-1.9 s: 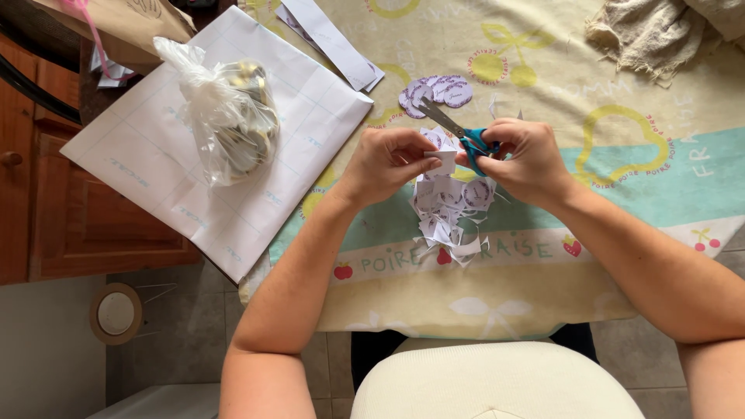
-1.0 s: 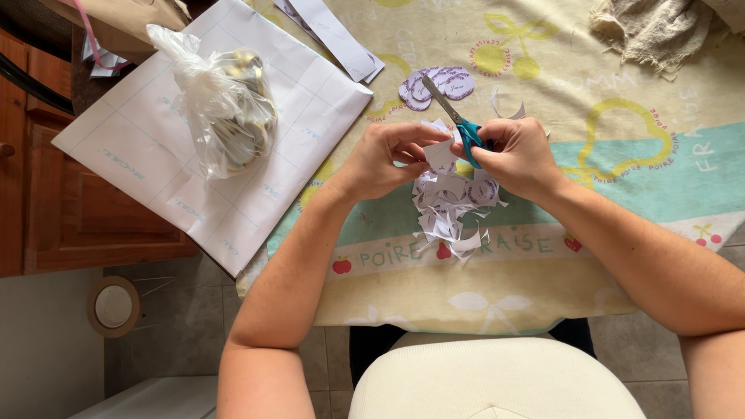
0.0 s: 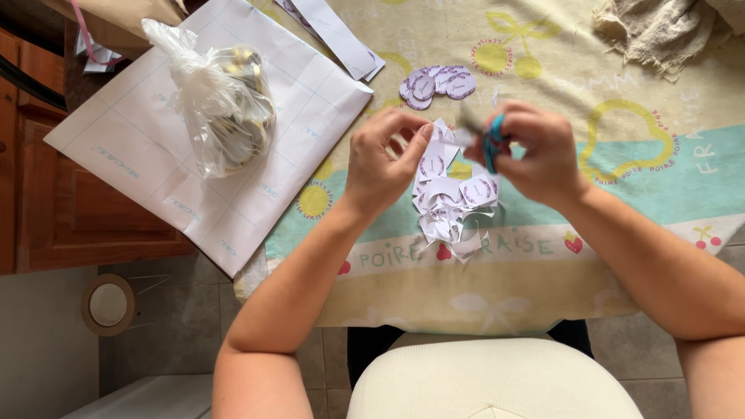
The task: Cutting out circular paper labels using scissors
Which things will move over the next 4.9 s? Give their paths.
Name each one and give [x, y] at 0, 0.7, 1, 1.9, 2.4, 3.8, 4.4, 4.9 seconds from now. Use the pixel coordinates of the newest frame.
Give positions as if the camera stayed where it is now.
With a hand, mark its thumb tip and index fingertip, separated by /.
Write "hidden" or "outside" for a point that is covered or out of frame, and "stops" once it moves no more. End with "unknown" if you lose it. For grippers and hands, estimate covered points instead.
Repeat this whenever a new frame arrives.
blue-handled scissors: [485, 135] [485, 157] [469, 191] [469, 193] [470, 194] [480, 199] [484, 206] [484, 204]
white paper label with purple wreath: [430, 135] [435, 142] [441, 165] [443, 172] [442, 172] [443, 177] stops
left hand: [432, 129]/[434, 129] [427, 141]/[428, 146] [432, 157]/[439, 165] [434, 175]/[439, 186] [432, 176]/[433, 183] [456, 196]/[447, 188] [455, 199]/[451, 209] [455, 198]/[451, 203]
right hand: [471, 152]/[486, 150] [472, 183]/[466, 196] [459, 226]/[457, 231] [468, 226]/[470, 239] [468, 228]/[476, 239] [480, 233]/[487, 243] [483, 243]/[481, 240] [486, 239]/[494, 242]

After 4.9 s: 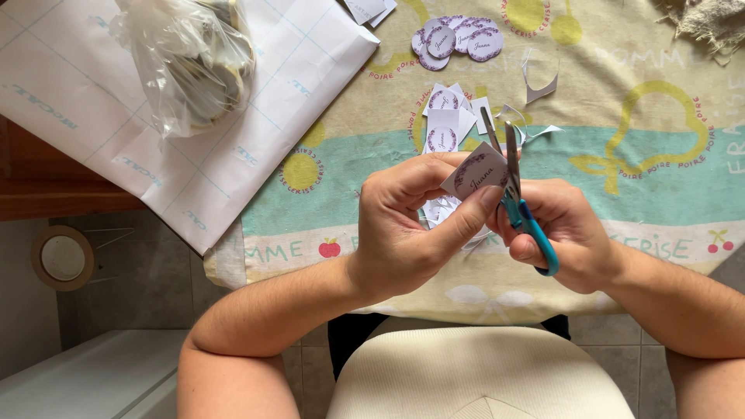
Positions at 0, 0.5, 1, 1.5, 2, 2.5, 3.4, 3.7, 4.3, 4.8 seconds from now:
left hand: [493, 198]/[486, 203] [485, 195]/[479, 197] [491, 199]/[480, 212] [493, 201]/[480, 210] [493, 194]/[478, 211] [490, 194]/[464, 208] [479, 186]/[457, 199] [477, 185]/[459, 197] [487, 193]/[467, 206] [482, 188]/[461, 205]
right hand: [520, 246]/[518, 243] [520, 243]/[522, 241] [523, 249]/[506, 237] [521, 248]/[513, 233] [525, 248]/[526, 235] [528, 247]/[529, 235] [529, 246]/[539, 235] [529, 246]/[537, 235] [536, 252]/[525, 235] [532, 250]/[535, 236]

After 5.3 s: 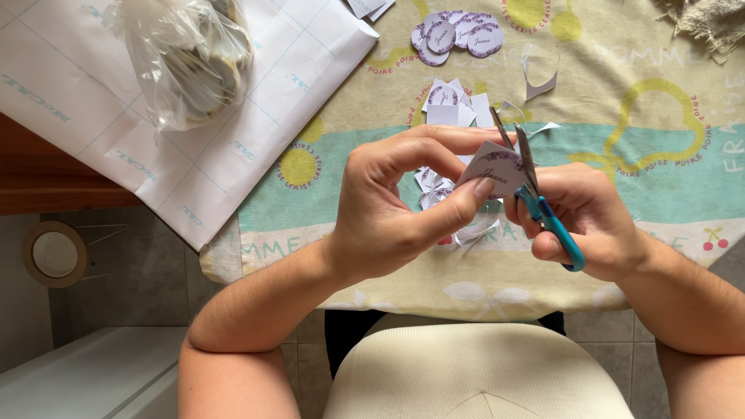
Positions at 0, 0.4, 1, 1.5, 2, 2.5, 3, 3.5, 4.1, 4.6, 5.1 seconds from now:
blue-handled scissors: [534, 196] [532, 194] [532, 195] [521, 201] [520, 202] [521, 200] [521, 203] [524, 200] stops
white paper label with purple wreath: [492, 171] [489, 166] [490, 169] [477, 172] [478, 179] [477, 175] [487, 182] [486, 179] [489, 185] [488, 174] [492, 179]
left hand: [489, 185]/[471, 198] [484, 181]/[463, 191] [482, 181]/[465, 190] [499, 190]/[504, 179] [500, 197]/[504, 183] [495, 191]/[501, 179] [499, 198]/[487, 212] [496, 197]/[486, 207] [502, 200]/[471, 217] [492, 190]/[477, 205] [496, 196]/[477, 213]
right hand: [542, 248]/[527, 231] [540, 248]/[533, 233] [540, 249]/[527, 232] [532, 253]/[522, 235] [528, 254]/[520, 234] [528, 249]/[528, 236] [529, 254]/[512, 229] [533, 252]/[531, 236] [534, 254]/[521, 233] stops

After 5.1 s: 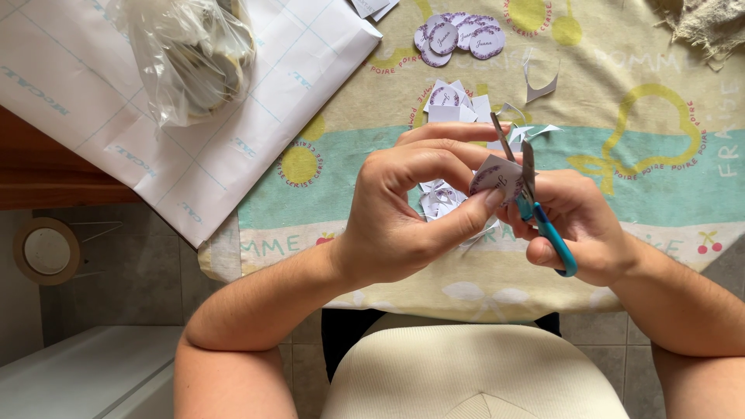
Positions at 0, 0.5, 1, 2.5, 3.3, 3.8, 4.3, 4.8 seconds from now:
left hand: [499, 195]/[481, 211] [495, 188]/[478, 204] [509, 198]/[495, 212] [501, 196]/[494, 205] [500, 191]/[489, 213] [500, 189]/[489, 212] [498, 187]/[488, 212] [495, 185]/[484, 207]
right hand: [537, 251]/[526, 233] [536, 248]/[527, 232] [530, 253]/[503, 228] [540, 250]/[531, 233] [522, 239]/[506, 227] [520, 241]/[501, 222] [521, 244]/[505, 226] [521, 240]/[519, 232]

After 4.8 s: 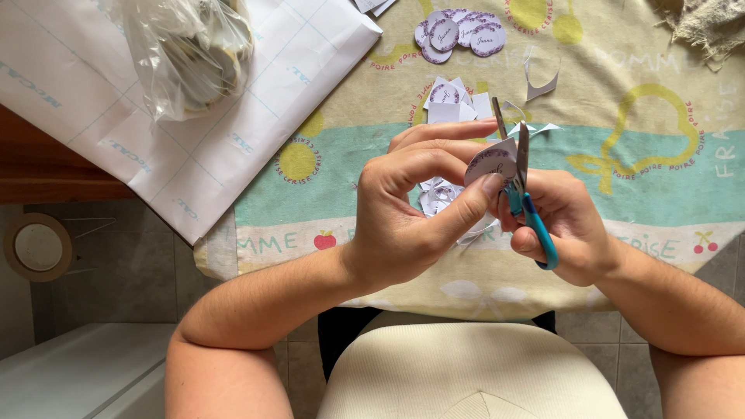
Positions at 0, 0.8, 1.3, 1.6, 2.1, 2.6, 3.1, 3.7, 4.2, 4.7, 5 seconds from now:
left hand: [497, 181]/[486, 204] [491, 177]/[479, 194] [495, 184]/[480, 188] [493, 178]/[472, 193] [492, 183]/[475, 196] [489, 178]/[472, 189] [485, 176]/[469, 187] [479, 167]/[464, 181] [484, 172]/[472, 192] stops
right hand: [522, 238]/[519, 230] [524, 240]/[530, 233] [539, 242]/[517, 233] [525, 240]/[505, 228] [524, 237]/[510, 226] [523, 236]/[525, 230] [523, 240]/[530, 233] [523, 239]/[533, 234] [522, 240]/[498, 224] [518, 239]/[511, 230] [519, 239]/[520, 234]

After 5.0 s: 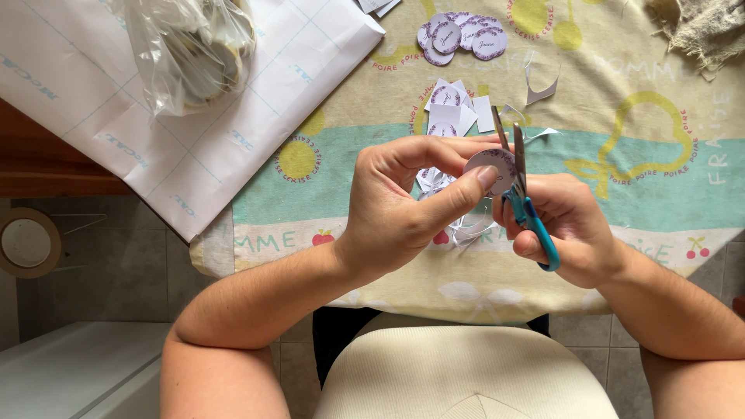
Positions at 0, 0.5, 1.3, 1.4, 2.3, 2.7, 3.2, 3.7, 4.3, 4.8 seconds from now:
blue-handled scissors: [521, 194] [521, 195] [523, 198] [523, 198] [522, 197] [521, 195] [586, 126] [597, 113] [539, 141] [503, 179]
white paper label with purple wreath: [490, 171] [485, 171] [490, 176] [490, 176] [482, 174] [480, 173] [492, 155] [520, 138] [493, 144] [484, 155]
left hand: [486, 174]/[474, 190] [484, 170]/[473, 186] [490, 177]/[484, 189] [490, 177]/[484, 189] [486, 172]/[474, 179] [485, 169]/[472, 179] [491, 165]/[489, 129] [512, 177]/[516, 125] [505, 152]/[498, 156] [490, 163]/[489, 178]
right hand: [522, 242]/[521, 236] [521, 245]/[528, 238] [525, 247]/[525, 237] [525, 247]/[526, 238] [525, 248]/[532, 238] [517, 243]/[534, 239] [549, 167]/[552, 199] [529, 144]/[534, 142] [528, 184]/[494, 184] [485, 221]/[471, 214]

